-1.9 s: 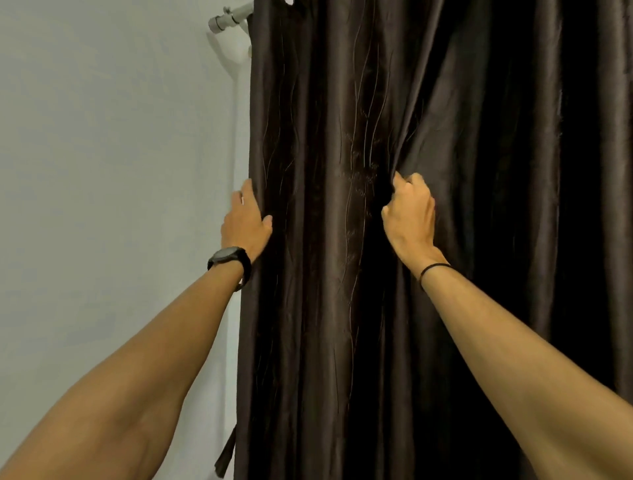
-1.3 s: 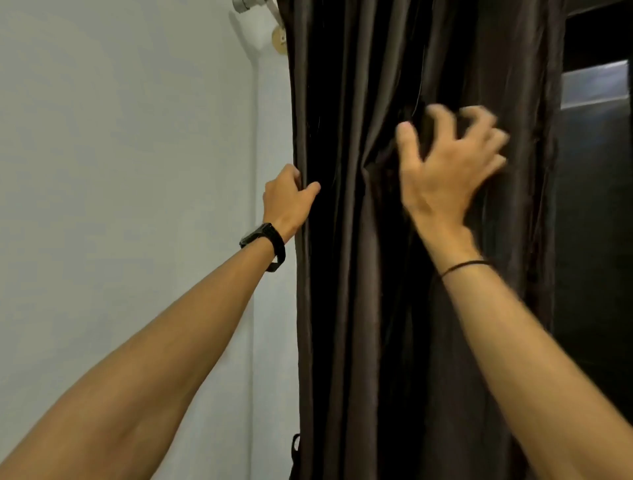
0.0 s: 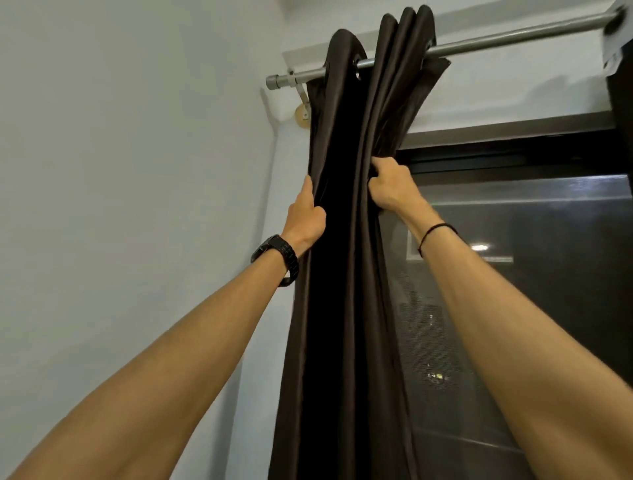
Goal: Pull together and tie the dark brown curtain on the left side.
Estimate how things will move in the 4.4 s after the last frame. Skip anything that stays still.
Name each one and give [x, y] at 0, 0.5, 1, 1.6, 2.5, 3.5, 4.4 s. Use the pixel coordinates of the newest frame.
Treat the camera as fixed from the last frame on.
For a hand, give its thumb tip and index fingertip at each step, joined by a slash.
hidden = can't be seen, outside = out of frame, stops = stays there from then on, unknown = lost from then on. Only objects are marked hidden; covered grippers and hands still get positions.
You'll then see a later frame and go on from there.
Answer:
dark brown curtain: [344, 247] [376, 232] [432, 225] [390, 312] [395, 467] [365, 471] outside
left hand: [317, 215]/[315, 174] [358, 210]/[343, 208] [429, 185]/[436, 187] [388, 339]/[366, 283] outside outside outside
right hand: [375, 179]/[365, 163] [406, 207]/[428, 169] [447, 193]/[432, 167] [384, 314]/[400, 282] outside outside outside

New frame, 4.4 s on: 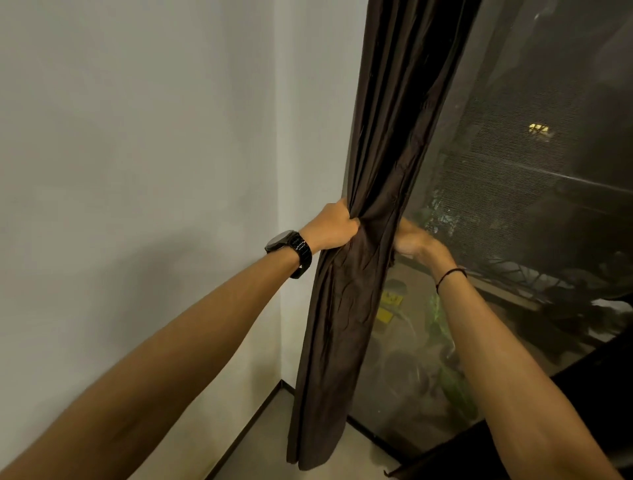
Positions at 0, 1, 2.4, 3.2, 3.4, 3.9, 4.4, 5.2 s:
dark brown curtain: [376, 208] [379, 173] [376, 158] [393, 162] [391, 168] [389, 171] [368, 166] outside
brown fabric curtain tie: hidden [357, 212] [364, 225] [363, 235] [362, 243] [380, 232] [353, 231] [449, 249]
left hand: [354, 219]/[355, 215] [349, 251]/[358, 242] [347, 219]/[348, 226] [370, 245]/[360, 226] [355, 246]/[366, 219] [370, 230]/[377, 211] [326, 224]/[331, 216] [458, 154]/[443, 72]
right hand: [370, 232]/[364, 227] [366, 228]/[366, 217] [384, 230]/[383, 214] [371, 244]/[368, 227] [368, 253]/[362, 247] [388, 234]/[398, 241] [383, 252]/[391, 256] [468, 166]/[528, 96]

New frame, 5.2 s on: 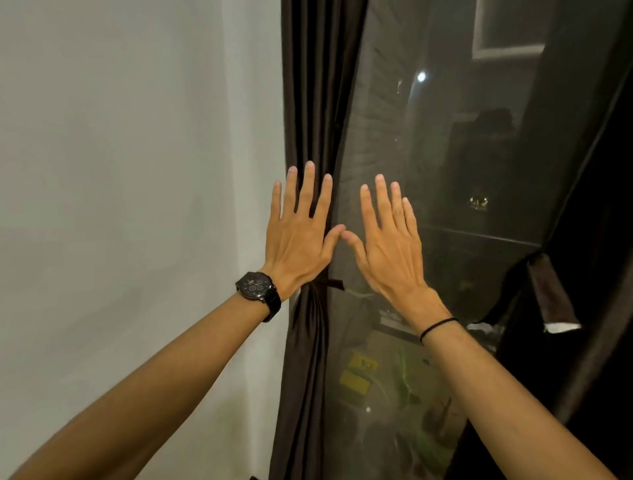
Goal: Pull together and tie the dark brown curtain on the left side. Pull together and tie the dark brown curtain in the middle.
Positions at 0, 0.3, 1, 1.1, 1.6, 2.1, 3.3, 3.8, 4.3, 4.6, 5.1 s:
dark brown curtain: [584, 297] [584, 297] [584, 297] [584, 297] [584, 297] outside outside outside outside outside outside
left hand: [341, 223]/[322, 177] [426, 199]/[403, 143] outside outside outside outside outside outside outside outside outside
right hand: [345, 229]/[371, 188] [460, 193]/[498, 139] outside outside outside outside outside outside outside outside outside

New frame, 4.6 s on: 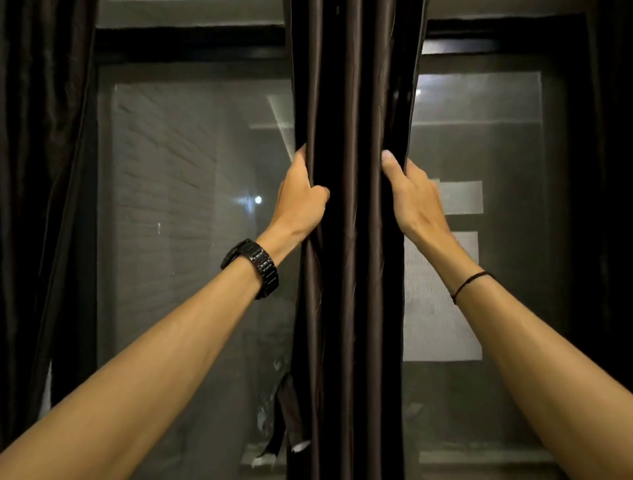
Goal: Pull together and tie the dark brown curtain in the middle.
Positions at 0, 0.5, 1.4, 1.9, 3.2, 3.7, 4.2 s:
dark brown curtain: [351, 228] [354, 304] [355, 377] [362, 387] [364, 390] [369, 372] [379, 353]
brown curtain tie with white ends: [285, 411] [285, 411] [285, 411] [339, 411] hidden [304, 467] [343, 433]
left hand: [317, 199]/[321, 152] [345, 289]/[345, 237] [355, 418]/[360, 379] [324, 402]/[330, 372] [383, 434]/[390, 419] [372, 414]/[378, 400] [372, 402]/[371, 401]
right hand: [387, 152]/[377, 153] [347, 270]/[362, 234] [316, 464]/[352, 414] [362, 438]/[351, 412] outside/[338, 474] [398, 427]/[404, 422] [326, 413]/[345, 428]

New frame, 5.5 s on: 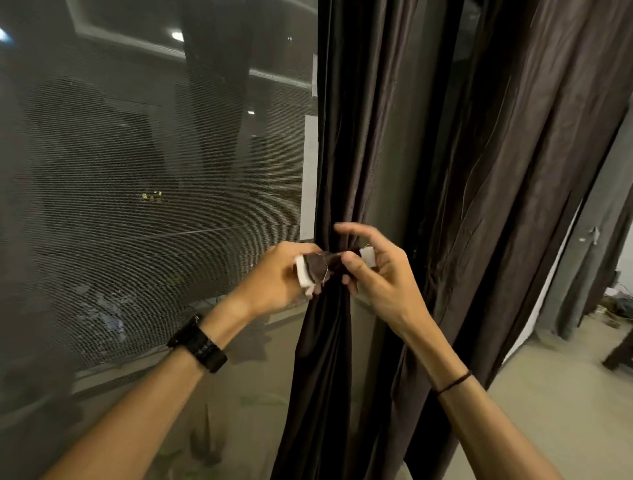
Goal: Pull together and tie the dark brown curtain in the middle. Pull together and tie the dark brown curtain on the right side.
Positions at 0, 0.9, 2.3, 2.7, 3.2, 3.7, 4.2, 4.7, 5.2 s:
dark brown curtain: [341, 208] [348, 206] outside stops
dark brown curtain: [490, 218] [490, 218] [490, 218] [490, 218] [490, 218] [584, 51] [543, 48] [582, 52] [595, 51]
brown curtain tie with white ends: [326, 264] [348, 260] [319, 226] [319, 226] hidden hidden hidden hidden hidden
left hand: [325, 277]/[327, 277] [345, 245]/[341, 255] [425, 207]/[426, 156] [504, 147]/[522, 87] [552, 90]/[558, 28] [538, 35]/outside [490, 25]/outside [517, 40]/outside [524, 44]/outside
right hand: [343, 253]/[334, 237] [352, 245]/[365, 253] [441, 205]/[468, 165] [526, 161]/[554, 122] [547, 119]/[562, 91] [508, 86]/[503, 92] [549, 17]/[535, 47] [535, 58]/[529, 69] [580, 18]/[570, 22]

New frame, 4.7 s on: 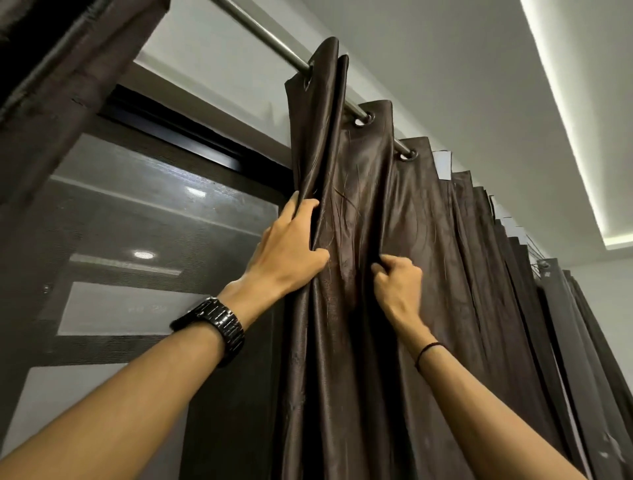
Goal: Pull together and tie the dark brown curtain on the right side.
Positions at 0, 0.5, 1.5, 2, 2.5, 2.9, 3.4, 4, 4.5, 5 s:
dark brown curtain: [351, 272] [357, 270] [323, 325] [333, 408] outside outside outside outside outside [329, 471]
left hand: [322, 253]/[319, 204] [331, 257]/[321, 198] [329, 270]/[317, 239] [322, 412]/[306, 360] outside/[292, 478] outside outside outside outside outside
right hand: [378, 267]/[377, 279] [392, 228]/[390, 232] [324, 317]/[308, 296] [313, 430]/[320, 407] outside outside outside outside outside outside

